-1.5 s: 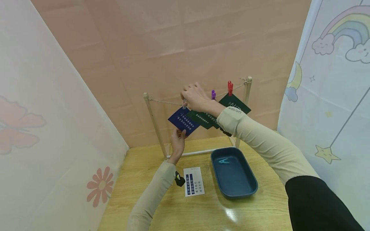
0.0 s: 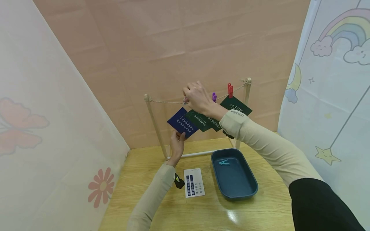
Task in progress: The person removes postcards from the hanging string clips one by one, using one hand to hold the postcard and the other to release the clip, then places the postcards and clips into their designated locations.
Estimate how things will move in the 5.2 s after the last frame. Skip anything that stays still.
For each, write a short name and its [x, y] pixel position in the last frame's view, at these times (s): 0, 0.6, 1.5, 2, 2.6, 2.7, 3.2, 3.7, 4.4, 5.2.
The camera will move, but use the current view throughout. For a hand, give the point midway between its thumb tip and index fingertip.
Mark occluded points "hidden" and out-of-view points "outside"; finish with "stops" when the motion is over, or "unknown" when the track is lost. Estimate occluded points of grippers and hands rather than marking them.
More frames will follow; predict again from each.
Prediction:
blue postcard: [183, 123] [182, 125] [182, 127] [182, 128] [182, 132] [182, 133] [183, 135] [183, 138] [184, 139] [184, 142]
pale grey clothespin: [186, 101] [185, 100] [187, 103] [187, 106] [188, 111] [189, 111] [191, 115] [193, 119] [199, 126] [203, 132]
left hand: [185, 133] [185, 134] [184, 136] [184, 138] [183, 142] [184, 143] [184, 145] [184, 148] [184, 149] [183, 152]
right hand: [189, 97] [187, 98] [189, 103] [189, 105] [193, 111] [193, 111] [195, 115] [198, 119] [203, 127] [208, 134]

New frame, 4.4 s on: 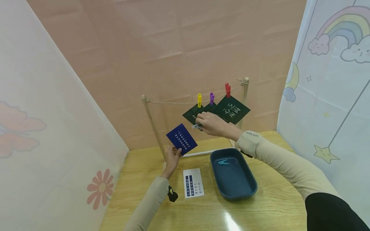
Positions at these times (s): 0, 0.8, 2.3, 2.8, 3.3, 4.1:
blue postcard: [182, 139] [182, 142] [186, 150] [186, 154] [187, 158] [190, 166]
pale grey clothespin: [197, 126] [202, 132] [208, 142] [211, 144] [214, 149] [216, 156]
left hand: [182, 150] [182, 152] [184, 160] [184, 164] [183, 168] [186, 175]
right hand: [201, 127] [206, 134] [213, 145] [215, 147] [218, 152] [220, 159]

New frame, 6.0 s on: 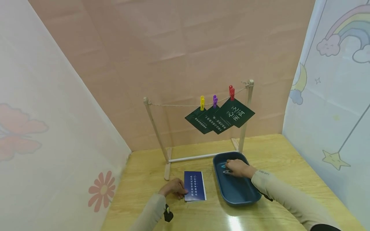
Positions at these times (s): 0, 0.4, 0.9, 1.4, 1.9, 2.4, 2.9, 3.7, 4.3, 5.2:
left hand: [188, 195] [188, 195] [189, 194] [189, 194] [190, 181] [190, 169] [190, 164] [194, 160] [196, 156] [200, 153]
right hand: [233, 174] [232, 176] [231, 175] [231, 175] [231, 174] [229, 167] [226, 160] [220, 151] [218, 145] [212, 134]

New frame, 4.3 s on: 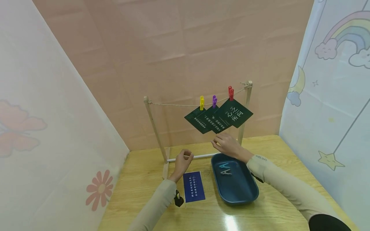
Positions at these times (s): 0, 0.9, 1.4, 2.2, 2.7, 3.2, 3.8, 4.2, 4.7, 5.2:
left hand: [195, 155] [199, 152] [201, 150] [204, 144] [203, 140] [202, 135] [204, 132] stops
right hand: [216, 144] [211, 134] [209, 129] [207, 115] [204, 106] [201, 98] [202, 98] stops

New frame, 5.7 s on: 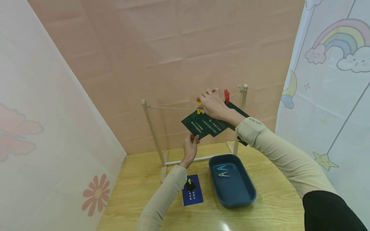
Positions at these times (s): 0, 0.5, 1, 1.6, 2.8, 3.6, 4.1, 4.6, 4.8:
left hand: [201, 135] [202, 136] [201, 135] [200, 136] [200, 137] [198, 140] [196, 141] stops
right hand: [200, 104] [201, 105] [202, 104] [202, 101] [203, 101] [201, 106] [201, 109] [202, 114] [201, 116]

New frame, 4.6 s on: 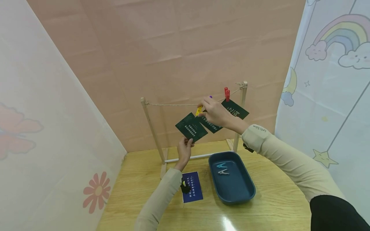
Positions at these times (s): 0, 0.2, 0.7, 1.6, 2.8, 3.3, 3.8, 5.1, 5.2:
dark green postcard with small text: [191, 128] [191, 128] [191, 129] [191, 132] [189, 134] [189, 138] [189, 141] [186, 147] [186, 148]
yellow clothespin: [199, 111] [198, 112] [198, 117] [199, 122] [201, 128] [204, 132] [205, 134] [210, 141] [210, 141]
left hand: [194, 139] [194, 140] [194, 140] [194, 143] [192, 147] [192, 151] [190, 154] [187, 161] [187, 161]
right hand: [201, 111] [200, 113] [200, 118] [202, 123] [206, 129] [209, 132] [211, 135] [215, 142] [216, 143]

